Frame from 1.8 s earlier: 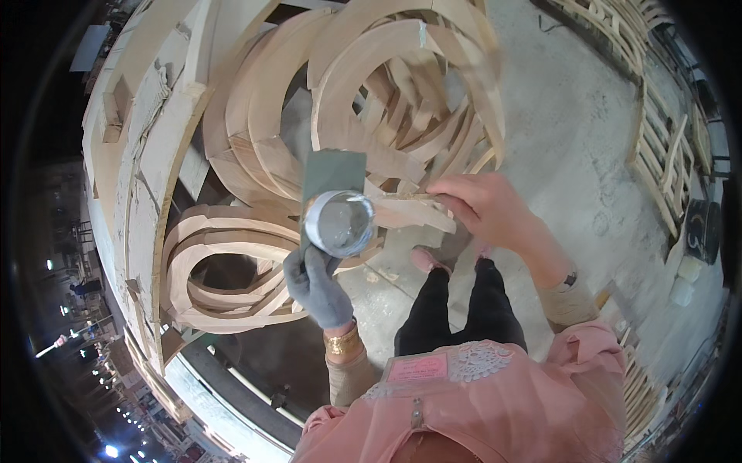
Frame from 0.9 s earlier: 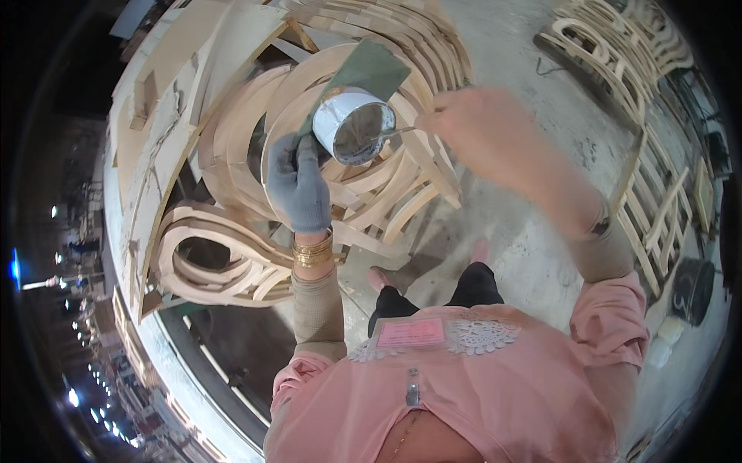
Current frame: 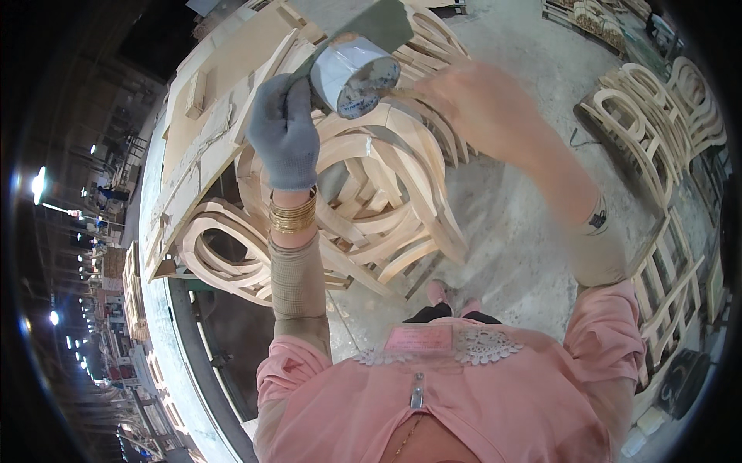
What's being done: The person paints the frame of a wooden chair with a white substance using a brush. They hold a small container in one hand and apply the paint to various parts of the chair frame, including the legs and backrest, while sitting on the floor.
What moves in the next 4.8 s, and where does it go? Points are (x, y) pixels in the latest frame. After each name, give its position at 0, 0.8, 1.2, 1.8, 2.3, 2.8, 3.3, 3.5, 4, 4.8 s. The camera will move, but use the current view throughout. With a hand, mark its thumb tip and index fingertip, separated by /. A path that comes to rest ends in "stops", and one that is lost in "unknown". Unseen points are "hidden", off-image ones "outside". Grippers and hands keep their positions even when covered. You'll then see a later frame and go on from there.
white cup on green base plate: (354, 75) (354, 128) (375, 152) (386, 199) (381, 228) (375, 233) (374, 231) stops
flat wooden applicator stick: (402, 93) (379, 125) (398, 133) (394, 109) (390, 106) (391, 101) (393, 102) (396, 93) (392, 101) (390, 110)
left hand: (299, 85)/(299, 82) (328, 145)/(332, 144) (357, 172)/(361, 171) (379, 222)/(381, 221) (374, 251)/(376, 251) (367, 257)/(369, 255) (367, 255)/(368, 254) (366, 255)/(366, 253) stops
right hand: (447, 100)/(426, 89) (412, 132)/(394, 116) (426, 128)/(406, 121) (409, 94)/(397, 100) (401, 89)/(394, 97) (401, 86)/(393, 91) (403, 86)/(394, 90) (407, 80)/(398, 83) (404, 86)/(395, 90) (397, 97)/(392, 101)

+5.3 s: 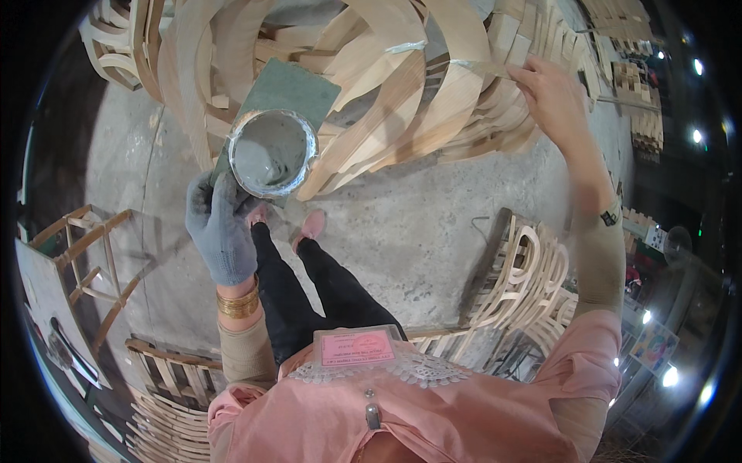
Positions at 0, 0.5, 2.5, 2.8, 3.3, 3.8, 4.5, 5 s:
white cup on green base plate: (272, 152) (270, 147) (479, 87) (554, 82) (662, 111) (677, 109) (558, 59) (527, 73)
flat wooden applicator stick: (490, 69) (506, 68) (548, 125) (581, 141) (664, 184) (657, 172) (611, 157) (564, 139)
left hand: (223, 181)/(227, 175) (221, 176)/(228, 170) (439, 78)/(437, 71) (533, 53)/(532, 51) unknown
right hand: (525, 81)/(509, 69) (536, 82)/(523, 73) (560, 164)/(561, 144) (585, 178)/(584, 172) (645, 221)/(649, 198) (649, 202)/(650, 174) (600, 193)/(611, 172) (557, 177)/(568, 153)

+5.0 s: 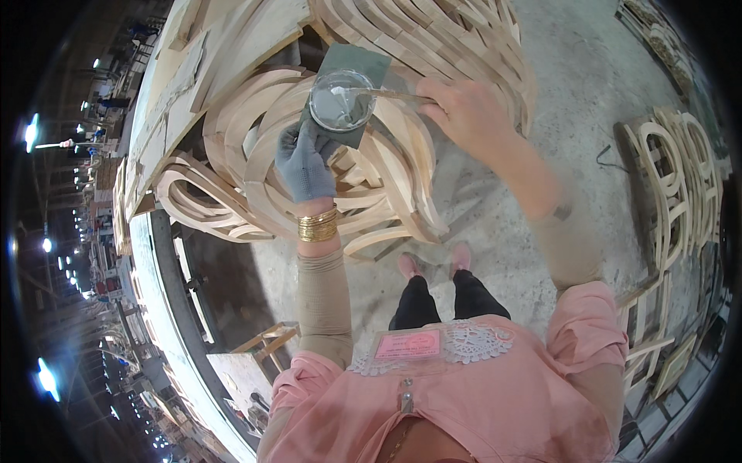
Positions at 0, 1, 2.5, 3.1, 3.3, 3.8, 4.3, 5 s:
white cup on green base plate: (342, 102) (324, 88) (284, 89) (281, 89) (280, 90) (277, 97) (307, 110) (320, 171)
flat wooden applicator stick: (391, 95) (395, 102) (382, 106) (380, 114) (377, 119) (380, 123) (365, 112) (321, 159)
left hand: (307, 122)/(311, 121) (294, 104)/(295, 104) (255, 106)/(258, 104) (250, 107)/(253, 106) (250, 107)/(252, 107) (250, 114)/(251, 114) (273, 126)/(273, 125) (287, 177)/(293, 170)
right hand: (429, 110)/(414, 90) (398, 118)/(398, 117) (380, 120)/(381, 125) (373, 144)/(380, 133) (374, 147)/(381, 135) (387, 152)/(389, 137) (394, 128)/(385, 117) (325, 121)/(342, 120)

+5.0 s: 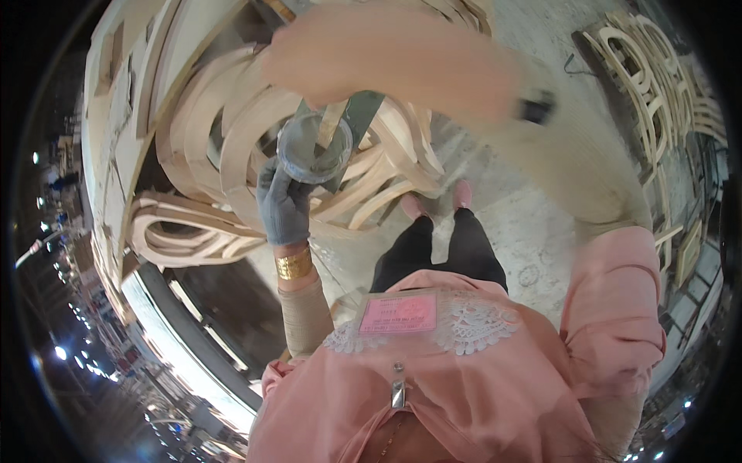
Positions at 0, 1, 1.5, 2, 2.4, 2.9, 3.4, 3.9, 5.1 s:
white cup on green base plate: (315, 146) (404, 293) (474, 311) (411, 354) (406, 355) (411, 352) (412, 350) (430, 357) (454, 300)
flat wooden applicator stick: (330, 122) (394, 239) (503, 271) (414, 317) (408, 320) (421, 318) (425, 322) (451, 334) (468, 264)
left hand: (278, 166)/(282, 156) (394, 324)/(385, 315) (447, 333)/(447, 324) (397, 375)/(395, 368) (392, 376)/(391, 368) (393, 371)/(396, 364) (391, 371)/(392, 364) (406, 372)/(408, 366) (491, 379)/(488, 374)
right hand: (323, 73)/(343, 67) (599, 295)/(596, 285) (582, 290)/(577, 284) (558, 321)/(553, 319) (545, 328)/(541, 323) (543, 329)/(536, 320) (549, 327)/(541, 324) (483, 318)/(470, 311) (487, 273)/(480, 276)

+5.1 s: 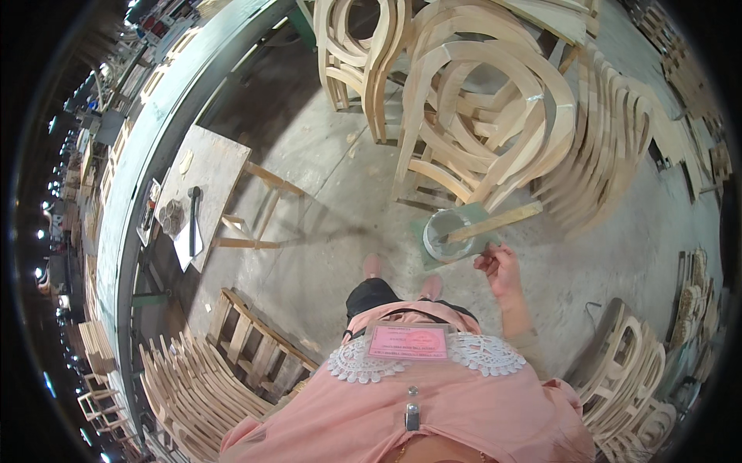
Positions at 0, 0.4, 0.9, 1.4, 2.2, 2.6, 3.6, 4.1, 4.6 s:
white cup on green base plate: (449, 235) (403, 205) (357, 196) (376, 205) (408, 205) (435, 194) (448, 183) (457, 183) (454, 186)
flat wooden applicator stick: (493, 222) (446, 195) (401, 198) (418, 226) (427, 222) (442, 213) (461, 196) (482, 191) (489, 174)
left hand: (329, 358)/(329, 353) (292, 342)/(295, 340) (286, 218)/(300, 217) (350, 205)/(372, 207) (387, 201)/(400, 199) (418, 190)/(429, 185) (435, 184)/(444, 183) (444, 185)/(452, 186) (441, 186)/(449, 187)
right hand: (492, 244)/(485, 242) (447, 224)/(440, 226) (393, 215)/(388, 215) (407, 235)/(403, 227) (437, 240)/(441, 237) (450, 226)/(449, 222) (467, 216)/(469, 207) (483, 211)/(485, 202) (494, 191)/(492, 181)

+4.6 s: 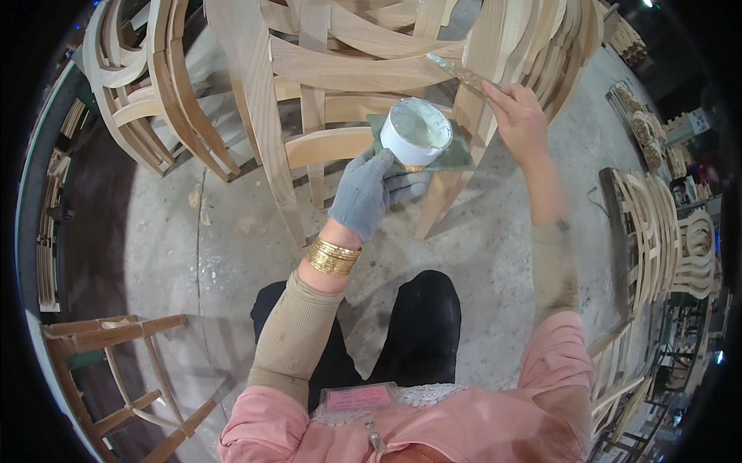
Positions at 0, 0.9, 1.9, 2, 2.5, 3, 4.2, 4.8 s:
white cup on green base plate: (416, 133) (398, 129) (410, 125) (404, 121) (403, 127) (404, 124) (446, 142) (442, 152)
flat wooden applicator stick: (466, 76) (464, 81) (458, 128) (454, 153) (460, 168) (462, 146) (478, 86) (479, 92)
left hand: (390, 151)/(404, 146) (369, 147)/(387, 144) (378, 136)/(381, 121) (372, 133)/(374, 113) (363, 137)/(366, 113) (369, 133)/(381, 124) (415, 139)/(427, 141) (411, 142)/(425, 149)
right hand: (493, 103)/(482, 84) (493, 118)/(482, 97) (505, 165)/(495, 160) (499, 175)/(483, 163) (492, 180)/(468, 162) (491, 181)/(481, 150) (503, 109)/(496, 82) (501, 118)/(493, 94)

